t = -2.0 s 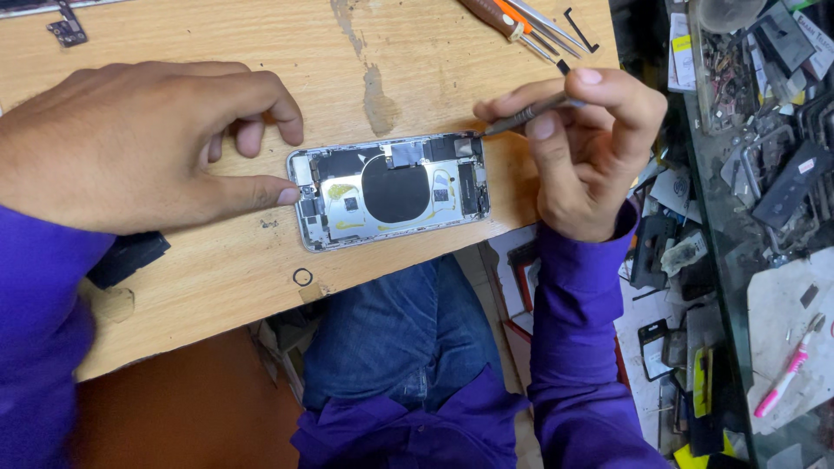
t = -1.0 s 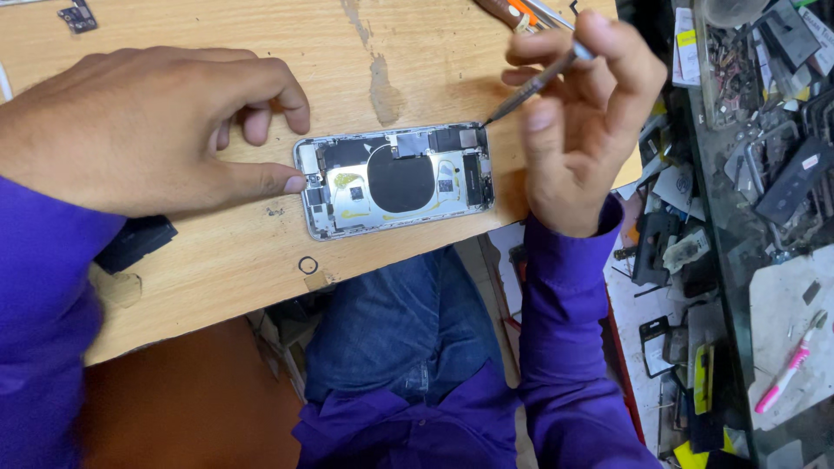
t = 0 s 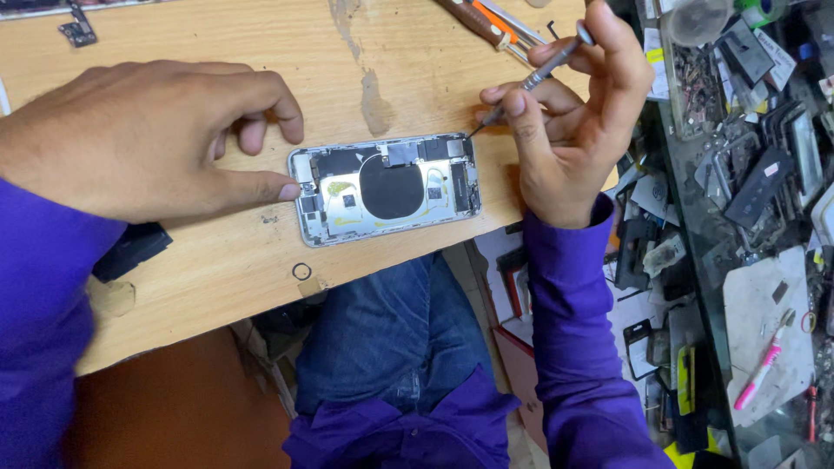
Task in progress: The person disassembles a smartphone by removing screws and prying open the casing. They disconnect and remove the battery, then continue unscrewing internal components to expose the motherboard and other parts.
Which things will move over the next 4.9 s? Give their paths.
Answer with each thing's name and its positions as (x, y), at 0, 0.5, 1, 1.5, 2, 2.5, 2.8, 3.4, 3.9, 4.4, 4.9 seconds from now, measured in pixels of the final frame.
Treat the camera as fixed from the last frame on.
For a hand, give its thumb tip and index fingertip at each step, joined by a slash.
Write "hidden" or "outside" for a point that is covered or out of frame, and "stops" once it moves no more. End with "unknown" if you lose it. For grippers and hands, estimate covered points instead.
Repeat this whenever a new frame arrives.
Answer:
silver precision screwdriver: (532, 81) (536, 84) outside outside outside (568, 97) (544, 122) (528, 121) (515, 142) (513, 138) (516, 135)
right hand: (509, 90)/(601, 28) (510, 97)/(605, 38) outside (409, 10)/outside (510, 13)/outside (525, 118)/(676, 65) (505, 142)/(627, 87) (495, 142)/(595, 86) (511, 132)/(553, 104) (524, 129)/(547, 108) (504, 141)/(547, 91)

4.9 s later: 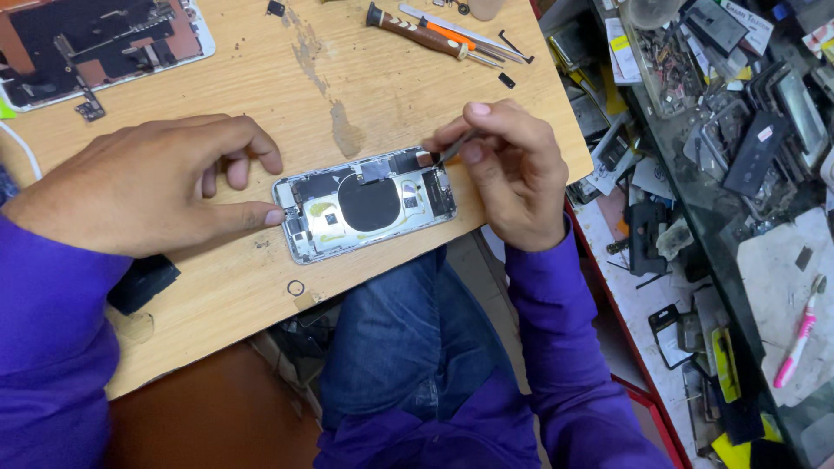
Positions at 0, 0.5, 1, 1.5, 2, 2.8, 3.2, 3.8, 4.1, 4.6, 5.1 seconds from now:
silver precision screwdriver: (460, 142) (473, 19) (374, 5) outside (490, 133) (480, 134) (465, 155) (449, 163) (465, 149) (470, 152) (474, 18)
right hand: (454, 148)/(475, 99) (461, 38)/outside (373, 44)/outside (411, 6)/outside (465, 158)/(563, 99) (454, 160)/(525, 105) (450, 172)/(501, 136) (460, 166)/(485, 130) (469, 152)/(499, 120) (462, 167)/(509, 126) (442, 71)/(429, 32)

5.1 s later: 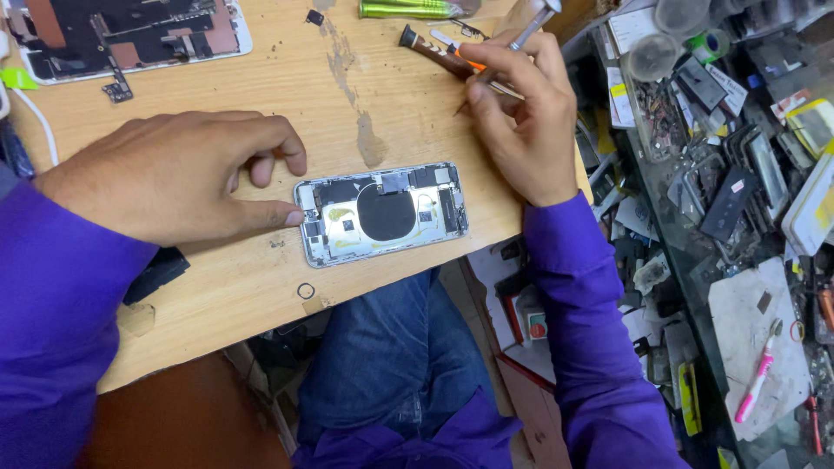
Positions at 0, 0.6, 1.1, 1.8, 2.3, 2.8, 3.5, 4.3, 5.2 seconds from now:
silver precision screwdriver: (513, 47) (565, 106) (513, 171) (494, 196) (502, 184) (512, 182) (487, 69) (531, 101) (554, 89)
right hand: (474, 92)/(470, 55) (521, 127)/(554, 74) (484, 193)/(577, 141) (483, 204)/(543, 181) (498, 177)/(551, 151) (499, 185)/(565, 154) (463, 93)/(486, 50) (508, 120)/(550, 78) (533, 103)/(599, 47)

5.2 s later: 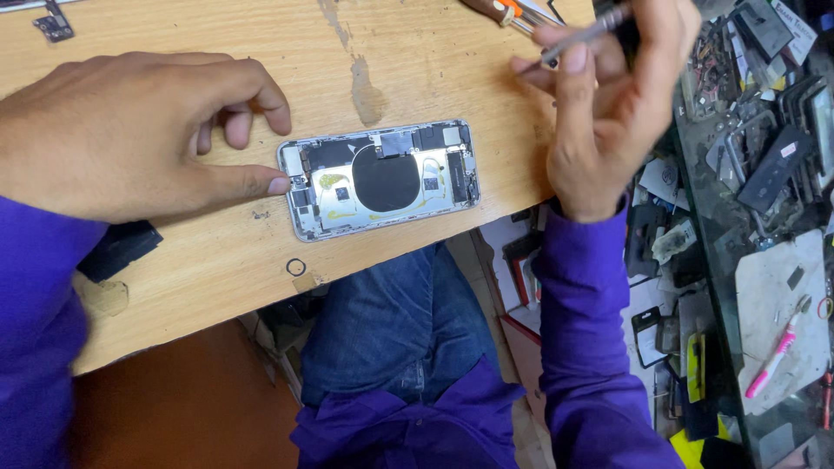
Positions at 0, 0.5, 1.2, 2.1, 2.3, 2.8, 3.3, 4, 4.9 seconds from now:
silver precision screwdriver: (589, 31) (540, 151) (513, 171) (524, 158) (631, 110) (533, 32) (580, 129) (531, 177) (519, 183)
right hand: (562, 49)/outside (502, 165)/(612, 126) (516, 177)/(558, 150) (503, 172)/(577, 138) (577, 120)/(738, 98) (504, 65)/outside (544, 143)/(626, 105) (499, 194)/(589, 167) (520, 182)/(573, 158)

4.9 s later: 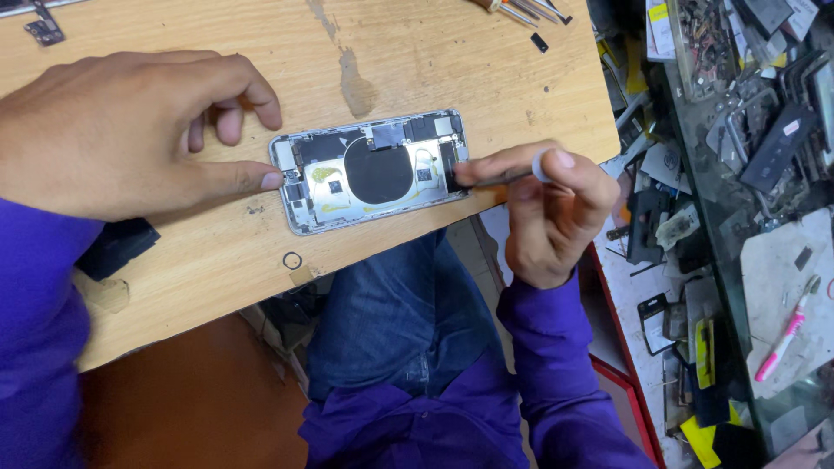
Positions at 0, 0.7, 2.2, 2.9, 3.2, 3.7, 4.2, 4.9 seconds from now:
silver precision screwdriver: (508, 176) (619, 43) (551, 204) (498, 253) (542, 232) (501, 185) (489, 184) (580, 88)
right hand: (510, 175)/(561, 149) (577, 65)/(727, 18) (502, 194)/(616, 231) (482, 211)/(526, 272) (510, 202)/(620, 262) (477, 177)/(484, 168) (481, 172)/(488, 168) (554, 73)/(565, 67)

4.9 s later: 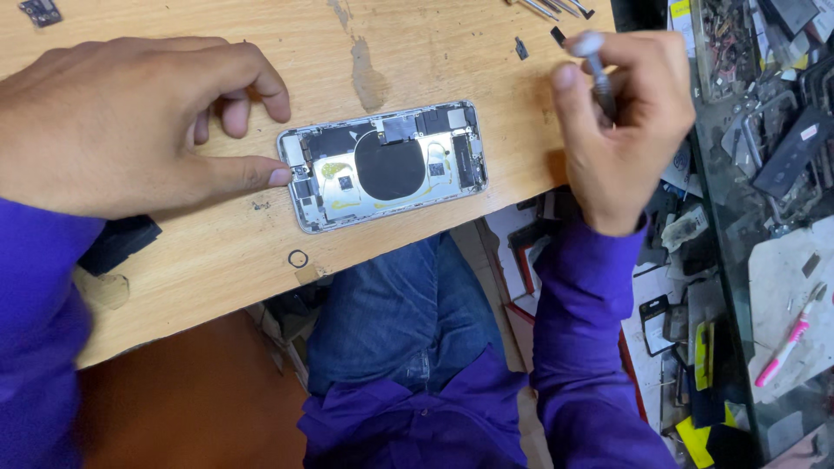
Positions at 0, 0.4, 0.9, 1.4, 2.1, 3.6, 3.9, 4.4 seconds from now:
silver precision screwdriver: (601, 83) (610, 111) (571, 130) (533, 155) (524, 197) (570, 174) (644, 43) (622, 27)
right hand: (574, 67)/(585, 61) (599, 119)/(644, 63) (523, 142)/(679, 94) (487, 166)/(592, 120) (514, 197)/(585, 188) (532, 176)/(663, 167) (609, 53)/(653, 15) (562, 83)/(628, 2)

